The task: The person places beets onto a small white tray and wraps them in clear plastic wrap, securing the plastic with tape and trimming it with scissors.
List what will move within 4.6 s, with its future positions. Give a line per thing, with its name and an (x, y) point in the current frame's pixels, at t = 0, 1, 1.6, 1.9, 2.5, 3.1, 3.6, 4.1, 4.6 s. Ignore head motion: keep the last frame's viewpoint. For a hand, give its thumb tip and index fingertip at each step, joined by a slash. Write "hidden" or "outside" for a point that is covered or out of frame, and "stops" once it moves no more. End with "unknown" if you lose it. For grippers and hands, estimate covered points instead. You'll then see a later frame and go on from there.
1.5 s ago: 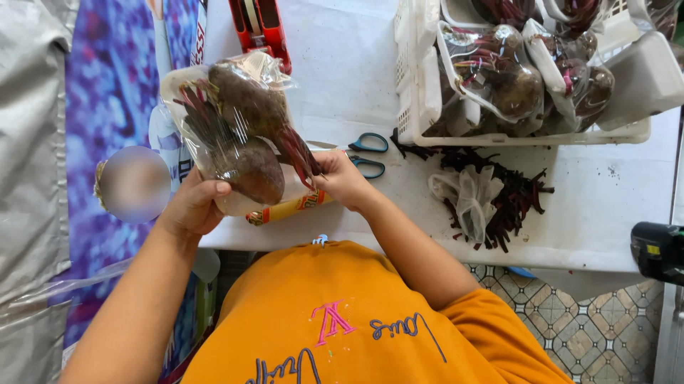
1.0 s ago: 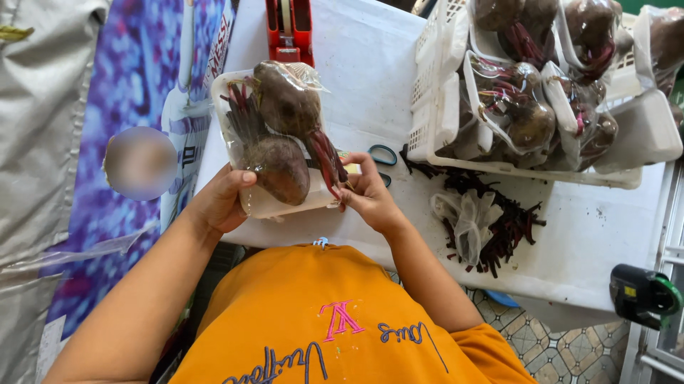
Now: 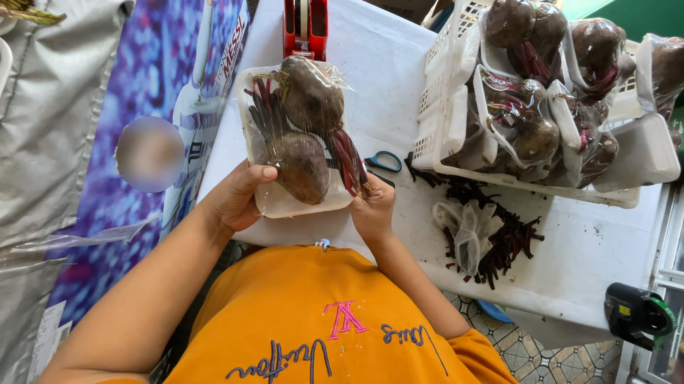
white tray of beets in clear wrap: (299, 139) (295, 136) (295, 133) (297, 132) (315, 154) (348, 138) (346, 158) (337, 175) (331, 181)
left hand: (282, 168)/(298, 144) (276, 164)/(293, 140) (289, 173)/(294, 144) (296, 181)/(296, 147) (305, 193)/(311, 165) (310, 219)/(316, 212) (265, 160)/(268, 146) (288, 134)/(300, 148) (279, 130)/(281, 138)
right hand: (336, 183)/(341, 180) (331, 193)/(340, 172) (353, 195)/(357, 186) (351, 197)/(349, 173) (344, 216)/(334, 180) (356, 213)/(350, 184) (348, 230)/(346, 204) (348, 243)/(344, 211) (346, 252)/(340, 216)

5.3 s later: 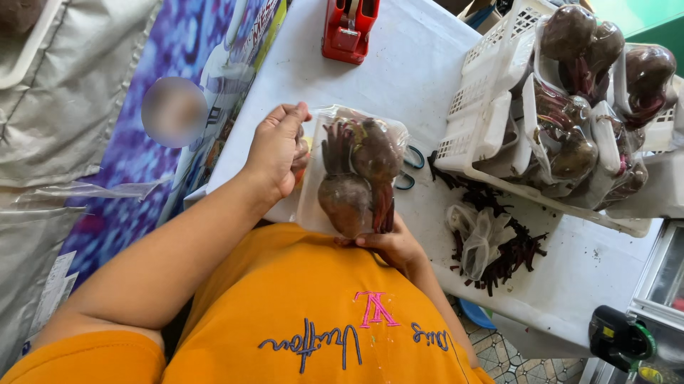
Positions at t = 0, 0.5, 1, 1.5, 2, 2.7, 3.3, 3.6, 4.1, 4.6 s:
white tray of beets in clear wrap: (353, 173) (336, 186) (332, 192) (330, 188) (335, 192) (336, 195) (338, 194) (340, 196) (333, 193) (336, 192)
left hand: (303, 103)/(306, 117) (285, 134)/(301, 139) (270, 147)/(282, 147) (268, 147)/(269, 147) (269, 151)/(279, 149) (276, 152)/(288, 156) (278, 132)/(289, 145) (301, 133)/(302, 148) (302, 135)/(335, 156) (294, 121)/(327, 149)
right hand: (352, 247)/(355, 213) (357, 249)/(349, 199) (406, 149)/(377, 170) (403, 154)/(401, 160) (399, 161)/(389, 171) (395, 147)/(389, 157) (398, 154)/(392, 166) (400, 157)/(395, 166) (388, 154)/(384, 162) (379, 148)/(370, 162)

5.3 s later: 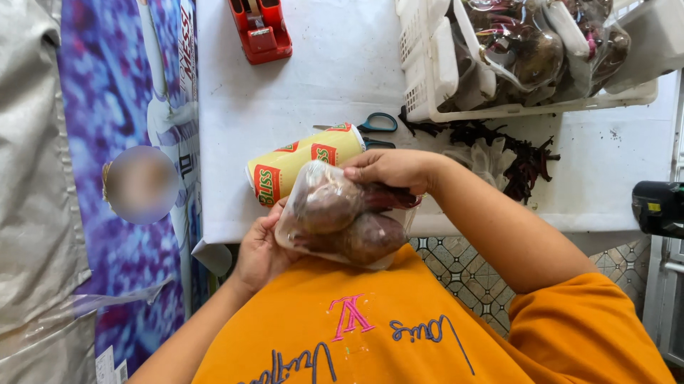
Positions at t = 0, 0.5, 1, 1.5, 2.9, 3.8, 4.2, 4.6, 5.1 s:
white tray of beets in clear wrap: (342, 217) (324, 238) (323, 242) (320, 243) (324, 240) (336, 242) stops
left hand: (277, 216)/(296, 199) (270, 193)/(305, 200) (268, 197)/(304, 196) (267, 193)/(302, 197) (299, 178)/(297, 187) (314, 201)/(312, 205) (315, 213)/(314, 217) (311, 205)/(307, 194) (352, 222)/(321, 184)
right hand: (339, 175)/(328, 183) (331, 211)/(326, 201) (331, 221)/(341, 217) (333, 244)/(345, 224) (315, 184)/(325, 191) (325, 194)/(332, 204) (322, 212)/(329, 215) (320, 213)/(320, 203) (326, 213)/(319, 200)

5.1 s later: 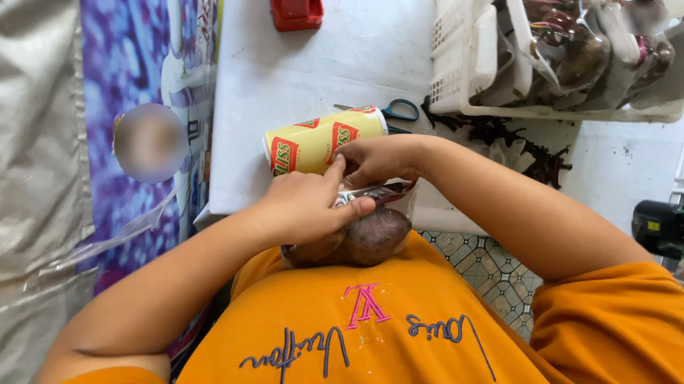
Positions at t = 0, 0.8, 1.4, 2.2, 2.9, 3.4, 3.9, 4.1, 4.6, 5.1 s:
left hand: (376, 202)/(341, 161) (339, 179)/(344, 194) (342, 185)/(343, 198) (347, 191)/(347, 200) stops
right hand: (341, 192)/(333, 179) (391, 187)/(402, 189) (386, 182)/(403, 188) (409, 187)/(423, 189) (408, 182)/(413, 183) (406, 184)/(408, 185) (399, 181)/(403, 189) (402, 179)/(405, 184) (404, 180)/(402, 188) (407, 185)/(409, 190)

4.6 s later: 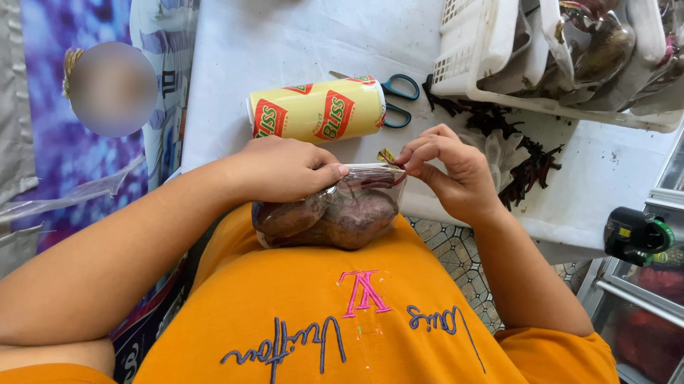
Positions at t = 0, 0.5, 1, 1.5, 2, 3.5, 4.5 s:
white tray of beets in clear wrap: (328, 207) (329, 208) (331, 207) (332, 211) (331, 212) (326, 198) (283, 172)
left hand: (339, 165)/(339, 175) (342, 167)/(341, 176) (343, 166)/(341, 178) (344, 169)/(344, 180) (341, 168)/(341, 182) (331, 185)/(327, 189) (252, 151)/(271, 156)
right hand: (407, 163)/(404, 171) (409, 168)/(411, 174) (413, 165)/(405, 156) (384, 171)/(389, 178) (376, 136)/(381, 150) (401, 133)/(361, 128) (389, 96)/(408, 88)

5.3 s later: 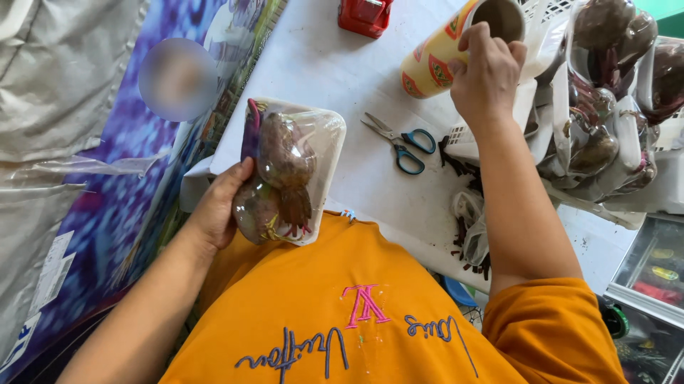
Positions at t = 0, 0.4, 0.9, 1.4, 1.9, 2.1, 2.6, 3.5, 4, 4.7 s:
white tray of beets in clear wrap: (286, 173) (321, 179) (346, 187) stops
yellow roll of plastic wrap: (462, 45) (467, 67) stops
left hand: (249, 163)/(271, 165) (289, 182)/(303, 169) (282, 170)/(299, 159) (330, 158)/(333, 169) (338, 158)/(338, 171) (338, 157)/(339, 171) (342, 156)/(343, 168) (344, 158)/(344, 167) (343, 157)/(342, 169) (351, 163)/(348, 172)
right hand: (458, 66)/(468, 49) (447, 81)/(460, 74) (408, 132)/(355, 137) (407, 144)/(412, 123) (402, 143)/(399, 135) (404, 136)/(396, 135) (410, 137)/(410, 136) (408, 140)/(403, 146) (395, 136)/(392, 150) (406, 119)/(395, 130)

